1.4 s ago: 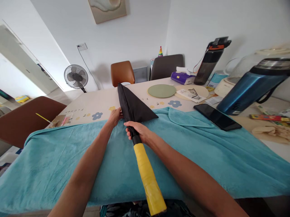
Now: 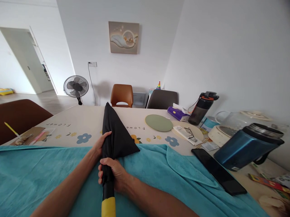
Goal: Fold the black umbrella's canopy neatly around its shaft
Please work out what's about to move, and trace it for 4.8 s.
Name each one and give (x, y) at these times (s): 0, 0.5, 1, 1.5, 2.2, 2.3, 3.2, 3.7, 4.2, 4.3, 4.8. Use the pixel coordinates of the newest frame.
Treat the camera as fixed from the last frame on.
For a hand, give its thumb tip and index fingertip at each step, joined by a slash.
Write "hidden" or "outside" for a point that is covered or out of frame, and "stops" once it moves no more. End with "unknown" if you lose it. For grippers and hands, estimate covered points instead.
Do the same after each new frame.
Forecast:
left hand: (112, 133)/(117, 136) (113, 132)/(116, 136) (107, 129)/(102, 126) (128, 137)/(131, 134) (136, 139)/(138, 141) (135, 135)/(137, 136) (79, 137)/(82, 137) (74, 135)/(77, 134) (80, 136)/(83, 138) (83, 135)/(84, 140) (88, 147)/(84, 149)
right hand: (102, 161)/(101, 164) (103, 160)/(102, 163) (104, 159)/(104, 162) (102, 159)/(103, 160) (102, 159)/(103, 161) (102, 159)/(103, 160) (103, 153)/(102, 158) (101, 156)/(100, 160) (100, 158)/(100, 160) (100, 157)/(100, 161) (101, 155)/(101, 161)

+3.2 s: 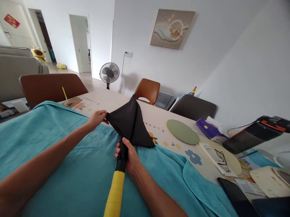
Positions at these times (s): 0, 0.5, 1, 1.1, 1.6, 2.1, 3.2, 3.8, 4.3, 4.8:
left hand: (107, 116)/(109, 117) (105, 113)/(106, 113) (108, 115)/(109, 118) (110, 115)/(109, 120) (110, 127)/(106, 128) (112, 125)/(110, 126) (112, 140)/(115, 142) (115, 138)/(117, 136) (115, 139)/(114, 139) (110, 132)/(112, 136)

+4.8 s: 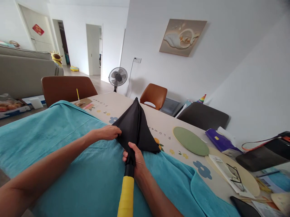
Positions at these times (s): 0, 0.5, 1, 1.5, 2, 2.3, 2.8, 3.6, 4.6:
black umbrella with yellow handle: (133, 137) (135, 135) (139, 134) (143, 133) (133, 139) (131, 137) (137, 136) stops
left hand: (117, 135)/(119, 138) (126, 134)/(127, 136) unknown
right hand: (129, 142)/(128, 148) (131, 140)/(127, 144) (135, 138)/(134, 140) (139, 136)/(138, 139) (126, 144)/(125, 148) (126, 143)/(122, 146) (131, 143)/(132, 145) (129, 145)/(129, 146) (129, 143)/(129, 147)

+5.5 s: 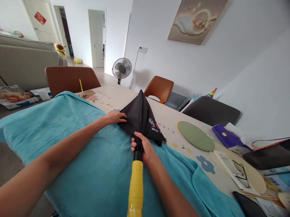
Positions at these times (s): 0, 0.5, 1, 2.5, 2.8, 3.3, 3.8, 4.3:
black umbrella with yellow handle: (140, 128) (144, 124) (142, 125) (132, 130) (132, 131) (136, 130) stops
right hand: (135, 132)/(135, 136) (142, 126)/(138, 130) (139, 129)/(138, 132) (127, 134)/(122, 139) (126, 137)/(125, 138) (129, 135)/(129, 139) stops

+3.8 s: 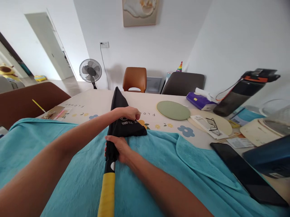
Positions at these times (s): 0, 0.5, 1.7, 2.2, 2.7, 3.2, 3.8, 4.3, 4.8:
black umbrella with yellow handle: (114, 129) (115, 128) (114, 129) (114, 128) (115, 128) (114, 127) (114, 129) (119, 124) (120, 125)
left hand: (133, 119)/(137, 120) (134, 118)/(137, 119) (84, 121)/(85, 121) (103, 120)/(103, 121) (98, 115)/(97, 116) unknown
right hand: (106, 138)/(108, 140) (106, 137)/(108, 139) (108, 135)/(111, 137) (108, 134)/(109, 138) (109, 133)/(109, 138) (109, 131)/(108, 136) (107, 137)/(109, 138) (110, 129)/(110, 131) (113, 132)/(114, 133)

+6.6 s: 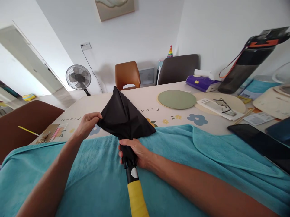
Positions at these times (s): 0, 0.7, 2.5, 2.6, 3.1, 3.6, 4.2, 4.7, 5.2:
black umbrella with yellow handle: (125, 133) (125, 132) (129, 129) (127, 131) (125, 133) (129, 128) (129, 128) (131, 128) (127, 128)
right hand: (120, 142)/(120, 148) (121, 139)/(122, 144) (122, 134)/(125, 138) (120, 139)/(123, 143) (118, 143)/(115, 146) (122, 139)/(125, 141) stops

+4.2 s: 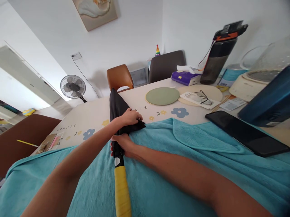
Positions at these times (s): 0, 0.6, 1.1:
left hand: (136, 121)/(142, 122) (121, 108)/(127, 105) (96, 126)/(99, 127)

